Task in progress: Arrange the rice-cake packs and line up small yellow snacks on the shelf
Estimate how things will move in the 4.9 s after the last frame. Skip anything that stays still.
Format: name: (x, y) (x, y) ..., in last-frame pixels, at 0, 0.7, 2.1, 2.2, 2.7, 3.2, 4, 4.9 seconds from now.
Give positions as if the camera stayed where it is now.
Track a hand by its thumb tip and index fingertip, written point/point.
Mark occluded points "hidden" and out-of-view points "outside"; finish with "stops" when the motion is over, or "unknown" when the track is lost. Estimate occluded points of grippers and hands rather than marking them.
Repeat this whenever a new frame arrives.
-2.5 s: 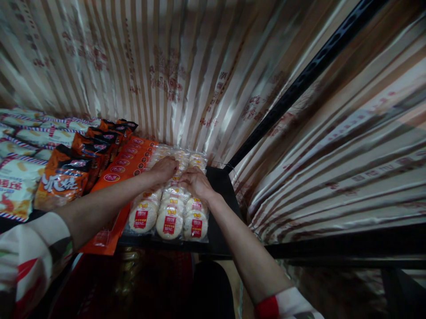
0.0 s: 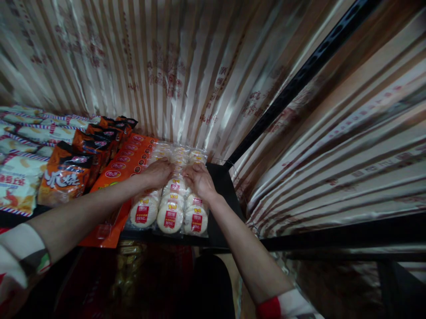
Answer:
left hand: (172, 175)/(170, 175) (172, 175)/(171, 175) (171, 174)/(170, 176) (172, 174)/(171, 176) (170, 183)/(170, 182) stops
right hand: (185, 178)/(183, 177) (181, 187)/(183, 189) (180, 185)/(181, 187) stops

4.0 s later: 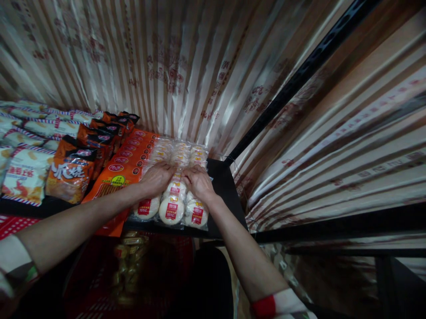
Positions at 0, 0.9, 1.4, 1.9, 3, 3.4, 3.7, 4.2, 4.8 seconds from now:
left hand: (171, 177)/(173, 176) (171, 175)/(174, 172) (171, 175)/(173, 174) (171, 176)/(172, 174) (169, 186)/(167, 187) (170, 185)/(167, 187) (174, 198)/(174, 199) (180, 191)/(179, 194) (187, 147)/(189, 150)
right hand: (183, 178)/(182, 179) (184, 180)/(182, 180) (180, 194)/(182, 195) (181, 194)/(183, 196) (182, 190)/(182, 192) (182, 189)/(184, 192) (182, 190)/(185, 192) (200, 171)/(197, 172) (214, 153)/(210, 153)

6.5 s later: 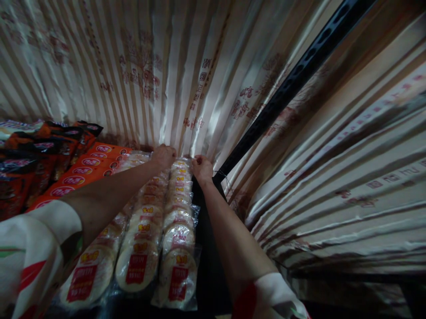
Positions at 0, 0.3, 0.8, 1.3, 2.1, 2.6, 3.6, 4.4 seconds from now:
left hand: (173, 158)/(174, 159) (173, 157)/(175, 158) (171, 159)/(174, 159) (173, 161)/(173, 164) (171, 161)/(172, 163) (171, 162)/(172, 162) (177, 166)/(176, 169) (175, 166)/(175, 169)
right hand: (194, 160)/(193, 160) (191, 164)/(190, 167) (190, 168)/(189, 168) (190, 168)/(188, 168) (190, 165)/(188, 165) (190, 164)/(188, 165) (193, 167)/(193, 168) unknown

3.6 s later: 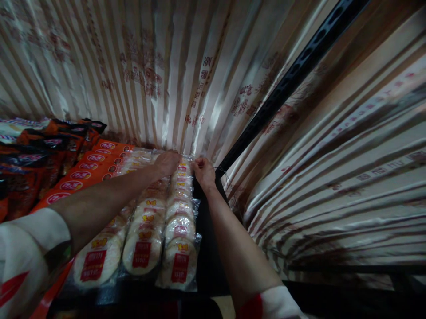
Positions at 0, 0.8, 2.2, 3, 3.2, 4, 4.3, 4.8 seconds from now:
left hand: (178, 162)/(178, 165) (177, 162)/(177, 165) (173, 163)/(174, 165) (180, 169)/(181, 173) (180, 169)/(180, 173) (178, 170)/(179, 173) (179, 170)/(179, 174) (181, 181)/(180, 184)

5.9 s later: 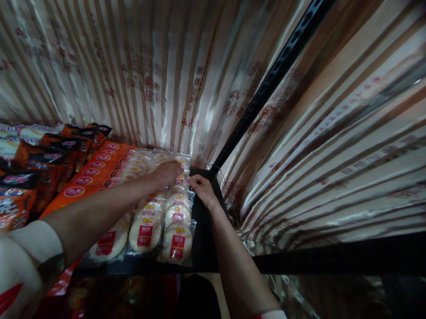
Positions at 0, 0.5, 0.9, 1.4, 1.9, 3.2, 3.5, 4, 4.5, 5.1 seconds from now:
right hand: (187, 177)/(191, 185) (184, 181)/(189, 184) (185, 179)/(188, 183) (186, 177)/(189, 181) (185, 179)/(189, 181) (187, 190)/(189, 193) (186, 187)/(188, 190) stops

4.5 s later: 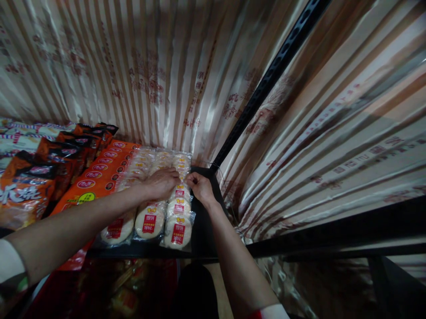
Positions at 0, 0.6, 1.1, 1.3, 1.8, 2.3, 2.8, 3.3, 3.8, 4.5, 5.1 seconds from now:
clear-wrapped round rice-cake pack: (178, 232) (178, 232) (178, 232) (178, 232) (178, 232) (178, 232) (178, 232) (178, 232) (178, 232) (177, 231) (178, 223)
right hand: (186, 180)/(187, 183) (187, 180)/(188, 181) (190, 192)/(191, 196) (189, 197)/(190, 198) (189, 191)/(188, 193) (190, 190)/(189, 192) (191, 189)/(190, 191) (191, 190)/(190, 192) (190, 190)/(190, 192) (186, 214)/(193, 217) (187, 206)/(192, 210)

